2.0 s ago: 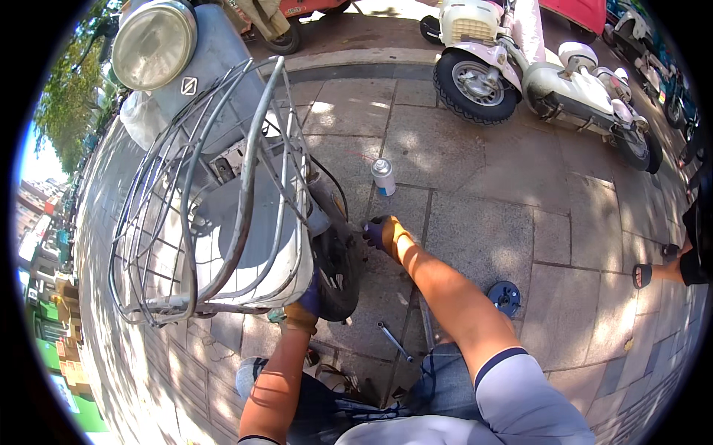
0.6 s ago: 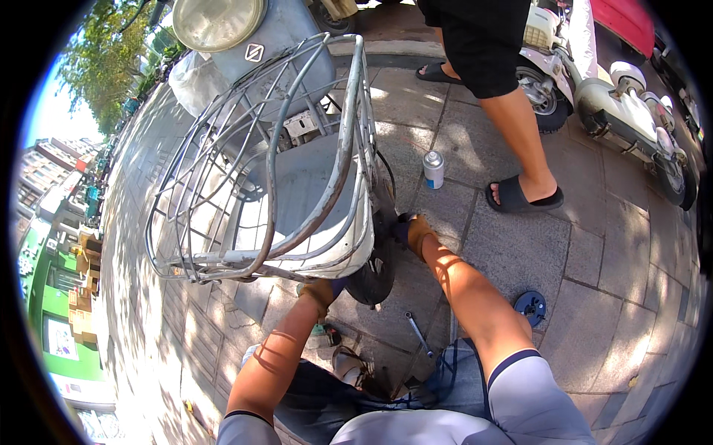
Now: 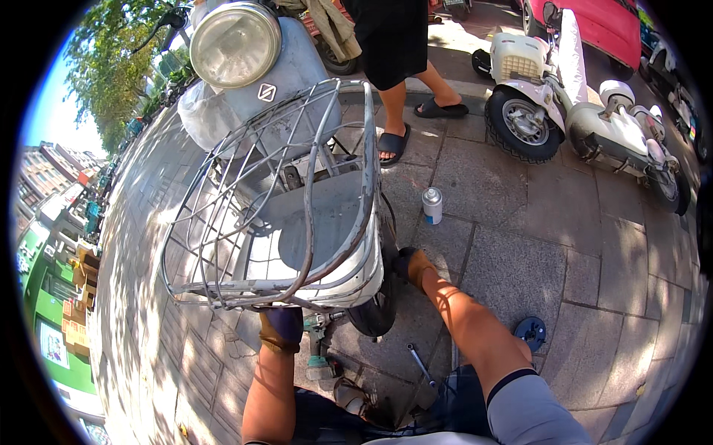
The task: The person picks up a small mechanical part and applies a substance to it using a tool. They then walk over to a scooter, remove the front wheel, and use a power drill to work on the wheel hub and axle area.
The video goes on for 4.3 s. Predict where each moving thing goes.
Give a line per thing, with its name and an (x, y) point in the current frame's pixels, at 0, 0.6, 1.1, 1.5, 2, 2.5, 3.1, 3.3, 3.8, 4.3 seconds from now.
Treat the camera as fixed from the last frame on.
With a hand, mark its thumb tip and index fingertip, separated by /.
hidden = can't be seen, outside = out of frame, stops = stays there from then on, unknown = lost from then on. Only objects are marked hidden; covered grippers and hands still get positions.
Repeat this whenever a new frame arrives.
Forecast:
grey scooter with wire basket: (284, 178) (301, 170) (294, 168) (297, 169) (272, 174) (268, 165) (281, 157) (269, 158) (276, 142) (270, 142)
scooter front wheel with black tire: (377, 298) (377, 298) (377, 298) (377, 298) (377, 298) (377, 298) (377, 298) (377, 298) (367, 234) (366, 262)
long dark axle bolt: hidden hidden hidden hidden (393, 233) (395, 220) (408, 212) (429, 216) (438, 272) (438, 272)
left hand: (289, 295)/(292, 280) (298, 287)/(302, 273) (306, 285)/(303, 265) (284, 284)/(292, 266) (255, 266)/(277, 251) (273, 247)/(287, 232) (276, 241)/(295, 223) (275, 241)/(286, 223) (304, 228)/(310, 207) (270, 210)/(283, 195)
right hand: (394, 261)/(395, 260) (403, 257)/(405, 250) (397, 260)/(401, 254) (397, 249)/(399, 242) (407, 233)/(401, 229) (399, 221)/(396, 218) (421, 208)/(417, 205) (450, 210)/(448, 212) (353, 264)/(366, 236) (370, 313)/(375, 279)

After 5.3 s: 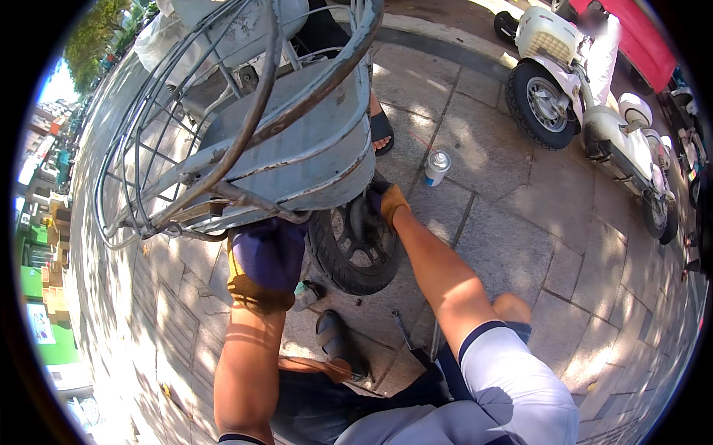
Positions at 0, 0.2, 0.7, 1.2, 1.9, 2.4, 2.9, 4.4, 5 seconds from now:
grey scooter with wire basket: (251, 95) (248, 92) (250, 98) (250, 94) (249, 82) (238, 79) stops
scooter front wheel with black tire: (354, 237) (353, 242) (355, 235) (355, 222) (356, 218) (352, 216) (354, 250) (366, 274) (367, 277)
worn silver drum brake plate: (365, 226) (363, 225) (366, 222) (367, 215) (365, 215) (359, 216) (362, 252) (364, 271) (368, 276)
left hand: (267, 201)/(275, 172) (292, 209)/(287, 174) (290, 206)/(285, 186) (257, 197)/(266, 160) (266, 192)/(264, 158) (317, 227)/(285, 213) (339, 252)/(308, 245) (343, 262)/(310, 257) (368, 265)/(332, 260)
right hand: (369, 192)/(373, 190) (367, 191)/(369, 185) (376, 191)/(374, 186) (391, 229)/(392, 228) (379, 195)/(385, 193) (369, 194)/(376, 191) (378, 180)/(383, 180) (363, 283)/(366, 267) (372, 303)/(377, 296)

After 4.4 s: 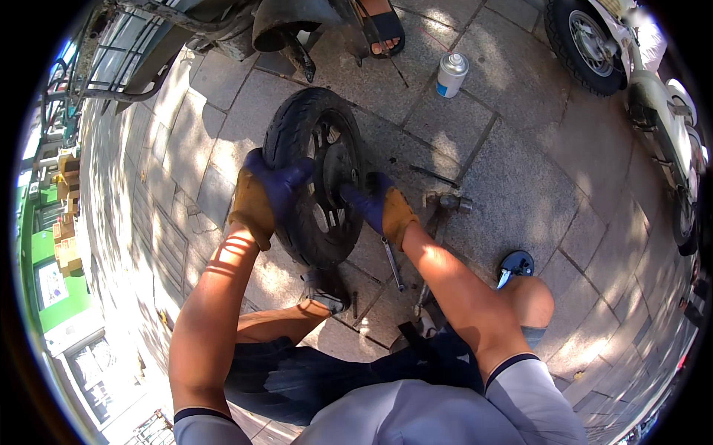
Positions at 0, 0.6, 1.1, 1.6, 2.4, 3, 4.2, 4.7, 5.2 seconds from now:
scooter front wheel with black tire: (317, 178) (330, 186) (325, 175) (300, 201) (304, 177) (306, 174) (326, 168) (327, 166) (327, 178)
metal-handled hammer: (440, 217) (440, 217) (446, 233) (442, 225) (352, 280) (418, 222) hidden hidden (432, 234)
worn silver drum brake plate: (345, 184) (354, 192) (343, 167) (304, 194) (321, 172) (322, 167) (342, 167) (349, 172) (409, 168)
left hand: (310, 167)/(278, 162) (339, 172)/(300, 165) (283, 148)/(268, 153) (238, 192)/(247, 192) (275, 139)/(255, 134) (275, 129)/(255, 126) (295, 128)/(270, 116) (319, 127)/(277, 109) (304, 142)/(271, 119)
right hand: (342, 198)/(351, 180) (355, 225)/(365, 217) (433, 218)/(441, 219) (431, 232)/(431, 237) (372, 291)/(381, 276) (425, 243)/(434, 236) (395, 203)/(403, 185) (343, 160)/(358, 155) (406, 162)/(417, 164)

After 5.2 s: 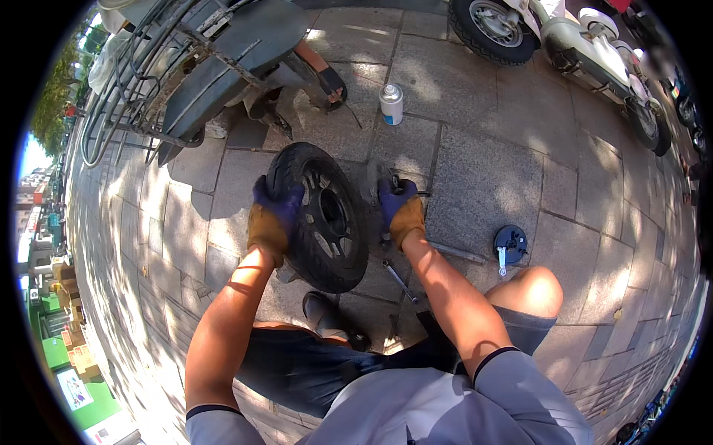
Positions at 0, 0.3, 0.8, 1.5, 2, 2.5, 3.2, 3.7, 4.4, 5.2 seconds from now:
scooter front wheel with black tire: (319, 217) (325, 211) (316, 211) (310, 210) (310, 198) (304, 198) (310, 184) (312, 157) (308, 150) (305, 150)
worn silver drum brake plate: (381, 187) (462, 167) stops
black drum brake plate: (509, 244) (509, 243) (510, 243) (374, 181) (332, 196) (324, 194) (331, 173) (321, 135) (317, 127) (322, 134)
left hand: (292, 191)/(259, 182) (290, 177)/(277, 166) (284, 184)/(264, 178) (289, 167)/(282, 170) (297, 144)/(299, 148) (277, 149)/(289, 152) (298, 188)/(308, 183) (291, 148)/(302, 139) stops
right hand: (378, 185)/(388, 185) (462, 180)/(471, 177) (495, 261)/(525, 229) (380, 193)/(384, 193) (331, 213)/(337, 192) (325, 217)/(324, 187) (319, 193)/(325, 188) (315, 152)/(314, 136) (323, 141)/(318, 128) (426, 208)/(422, 205)

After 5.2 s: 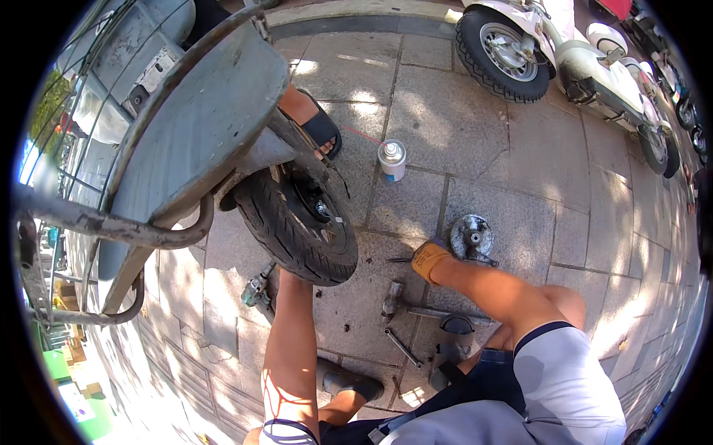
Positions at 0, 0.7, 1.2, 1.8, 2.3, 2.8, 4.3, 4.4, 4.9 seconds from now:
scooter front wheel with black tire: (297, 220) (314, 218) (316, 219) (304, 217) (294, 221) (333, 206) (320, 223) stops
long dark axle bolt: (403, 260) (364, 192) (349, 183) (344, 169) (319, 192) hidden hidden hidden hidden
black drum brake plate: (315, 202) (332, 201) (328, 199) (319, 196) (310, 200) hidden hidden hidden hidden
left hand: (279, 217)/(291, 202) (286, 213)/(297, 197) (285, 216)/(296, 200) (278, 215)/(290, 195) (277, 219)/(289, 200) (315, 214)/(315, 202) (311, 301)/(307, 293) (309, 301)/(306, 295) (306, 295)/(302, 291)
right hand: (431, 271)/(426, 267) (404, 196)/(404, 190) (388, 176)/(383, 174) (368, 164)/(360, 143) (326, 197)/(319, 179) (327, 163)/(339, 150) (325, 205)/(321, 183) (326, 210)/(325, 188) (332, 205)/(332, 191)

